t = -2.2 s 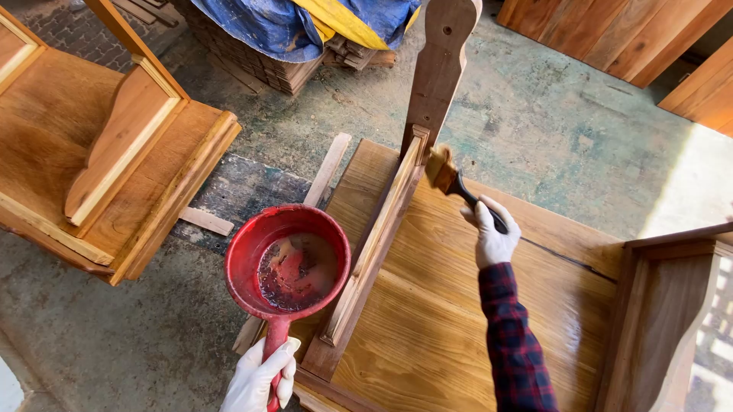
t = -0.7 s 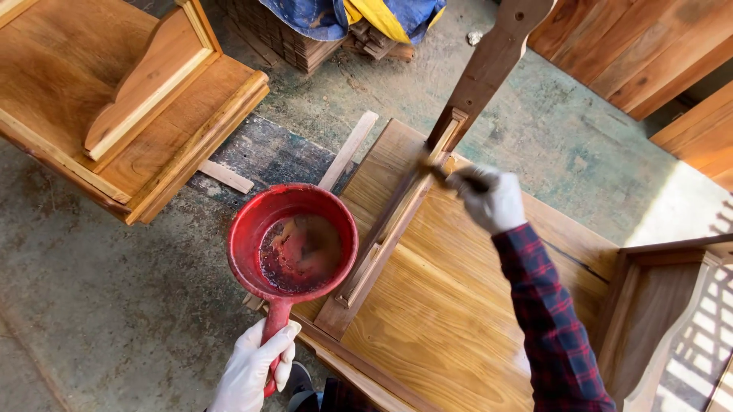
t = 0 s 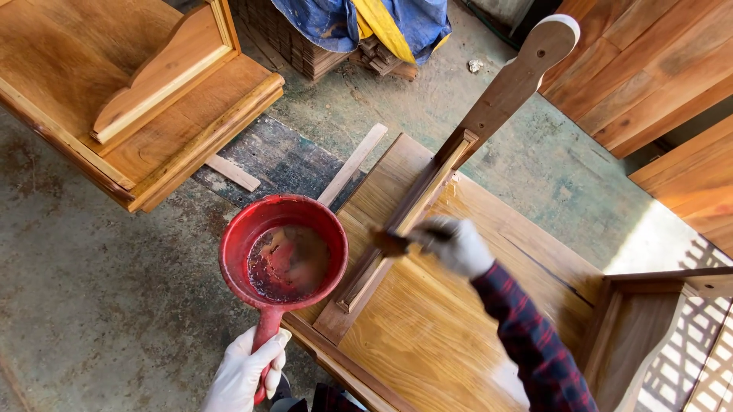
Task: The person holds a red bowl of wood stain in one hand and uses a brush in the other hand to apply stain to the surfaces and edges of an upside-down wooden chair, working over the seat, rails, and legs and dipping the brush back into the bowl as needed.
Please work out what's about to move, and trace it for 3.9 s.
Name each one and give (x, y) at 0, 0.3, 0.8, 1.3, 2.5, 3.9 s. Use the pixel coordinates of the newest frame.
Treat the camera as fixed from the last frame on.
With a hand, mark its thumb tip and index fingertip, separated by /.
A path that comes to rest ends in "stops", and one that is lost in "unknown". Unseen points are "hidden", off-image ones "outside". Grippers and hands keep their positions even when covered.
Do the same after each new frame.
red plastic bowl with handle: (283, 257) (281, 262) (282, 263) (285, 265) (302, 266) (290, 266)
black-handled paintbrush: (409, 239) (461, 155) (457, 198) (435, 240) (473, 191) (455, 212)
left hand: (283, 335)/(284, 344) (283, 335)/(282, 346) (284, 339)/(284, 350) (286, 343)/(286, 355) (301, 343)/(296, 355) (287, 354)/(289, 355)
right hand: (416, 237)/(412, 234) (461, 159)/(462, 155) (460, 229)/(467, 223) (462, 251)/(456, 251) (461, 204)/(466, 198) (489, 203)/(483, 207)

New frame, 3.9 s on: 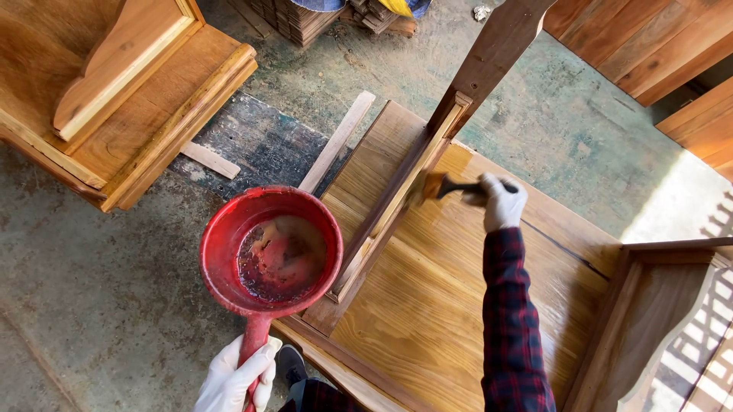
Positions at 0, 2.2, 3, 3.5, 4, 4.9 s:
red plastic bowl with handle: (271, 256) hidden hidden (295, 245) (294, 247) (284, 257)
black-handled paintbrush: (449, 187) (461, 148) (483, 149) (472, 161) (452, 175) (418, 263)
right hand: (486, 175)/(481, 179) (471, 141)/(469, 142) (512, 151)/(508, 154) (489, 166)/(487, 168) (468, 184)/(463, 185) (448, 280)/(444, 269)

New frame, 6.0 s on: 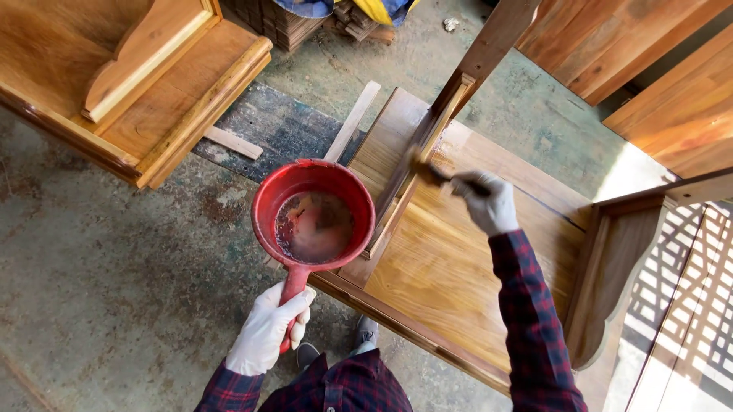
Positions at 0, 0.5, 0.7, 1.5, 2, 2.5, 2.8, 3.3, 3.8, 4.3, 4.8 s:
red plastic bowl with handle: (313, 220) (306, 225) (313, 230) (324, 222) (319, 219) (323, 218) (324, 218) (324, 216) (321, 212) (328, 215) (325, 221)
black-handled paintbrush: (442, 177) (412, 199) (448, 128) (454, 142) (407, 242) (394, 267) (429, 188) (412, 234) (398, 262) (381, 268) (416, 231)
left hand: (308, 293)/(310, 299) (313, 299)/(317, 304) (327, 303)/(329, 310) (348, 298)/(351, 308) (345, 298)/(348, 303) (346, 295)/(350, 300) (347, 295)/(350, 300) (349, 295)/(351, 304) (344, 291)/(346, 299) (337, 292)/(337, 301) (331, 299)/(327, 312)
right hand: (453, 184)/(454, 179) (432, 195)/(430, 192) (470, 120)/(468, 123) (465, 157)/(470, 153) (433, 241)/(428, 238) (420, 282)/(415, 272) (444, 209)/(441, 202) (434, 236)/(430, 231) (414, 268)/(412, 261) (389, 285)/(395, 280) (428, 252)/(429, 246)

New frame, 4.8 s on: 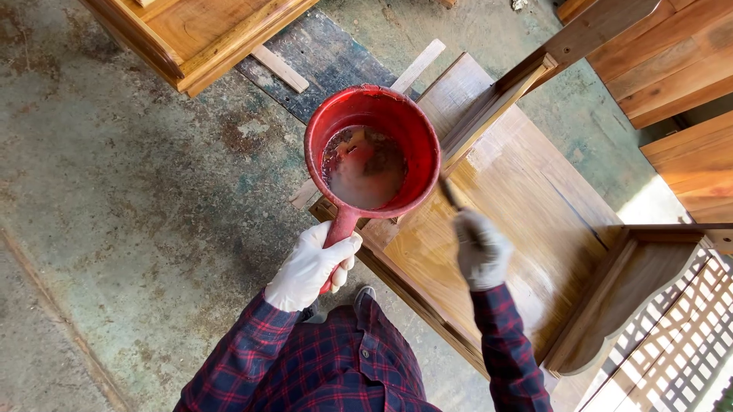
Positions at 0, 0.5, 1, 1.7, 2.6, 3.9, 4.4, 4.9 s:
red plastic bowl with handle: (371, 157) (368, 156) (367, 154) (370, 156) (365, 161) (361, 155) (381, 147) (330, 171)
black-handled paintbrush: (450, 198) (410, 221) (414, 230) (450, 220) (464, 179) (470, 175) (461, 199) (468, 139)
left hand: (356, 237)/(348, 249) (358, 238)/(353, 251) (366, 240)/(364, 249) (373, 240)/(370, 251) (365, 240)/(366, 248) (368, 235)/(369, 240) (386, 221)/(387, 229) (340, 245)/(333, 253)
right hand: (456, 222)/(459, 216) (420, 224)/(418, 221) (437, 224)/(433, 225) (488, 211)/(483, 219) (498, 171)/(492, 177) (492, 191)/(490, 184) (500, 205)/(488, 202) (481, 119)/(482, 123)

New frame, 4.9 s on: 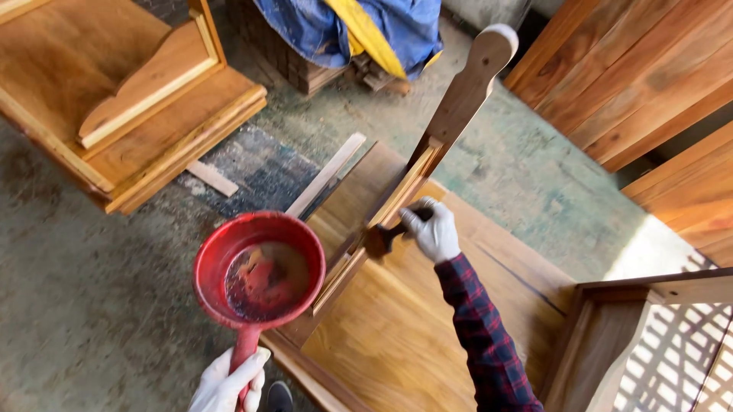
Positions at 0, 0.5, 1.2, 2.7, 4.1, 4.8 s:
red plastic bowl with handle: (259, 275) (264, 272) (267, 272) (266, 269) (266, 250) (262, 260)
black-handled paintbrush: (393, 232) (420, 180) (423, 248) (387, 287) (336, 290) (441, 200)
left hand: (265, 353)/(260, 361) (266, 352)/(268, 353) (265, 356)/(271, 359) (271, 361)/(276, 365) (270, 337)/(274, 345) (267, 348)/(270, 346)
right hand: (402, 212)/(406, 214) (391, 212)/(404, 213) (453, 231)/(453, 241) (404, 284)/(403, 283) (338, 290)/(340, 290) (459, 218)/(455, 210)

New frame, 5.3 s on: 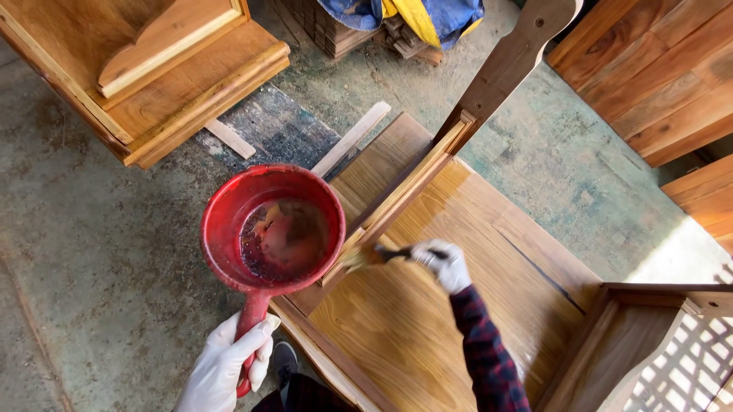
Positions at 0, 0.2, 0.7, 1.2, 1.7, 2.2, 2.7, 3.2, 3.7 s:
red plastic bowl with handle: (273, 235) (257, 243) (263, 242) (278, 238) (277, 241) (284, 244) (275, 246) (279, 247) (294, 247)
black-handled paintbrush: (389, 254) (435, 211) (472, 152) (471, 142) (522, 85) (498, 81) (502, 118) (499, 117) (480, 131)
left hand: (268, 323)/(272, 330) (259, 327)/(262, 332) (268, 321)/(270, 321) (279, 317)/(280, 311) (281, 316)/(282, 310) (288, 322)/(288, 323) (279, 325)/(280, 329) (282, 323)/(283, 328) (292, 326)/(292, 332)
right hand: (417, 254)/(413, 250) (459, 210)/(457, 208) (484, 167)/(487, 159) (468, 173)/(473, 165) (521, 125)/(528, 119) (497, 116)/(502, 112) (506, 148)/(511, 144) (506, 141)/(509, 137) (492, 138)/(493, 135)

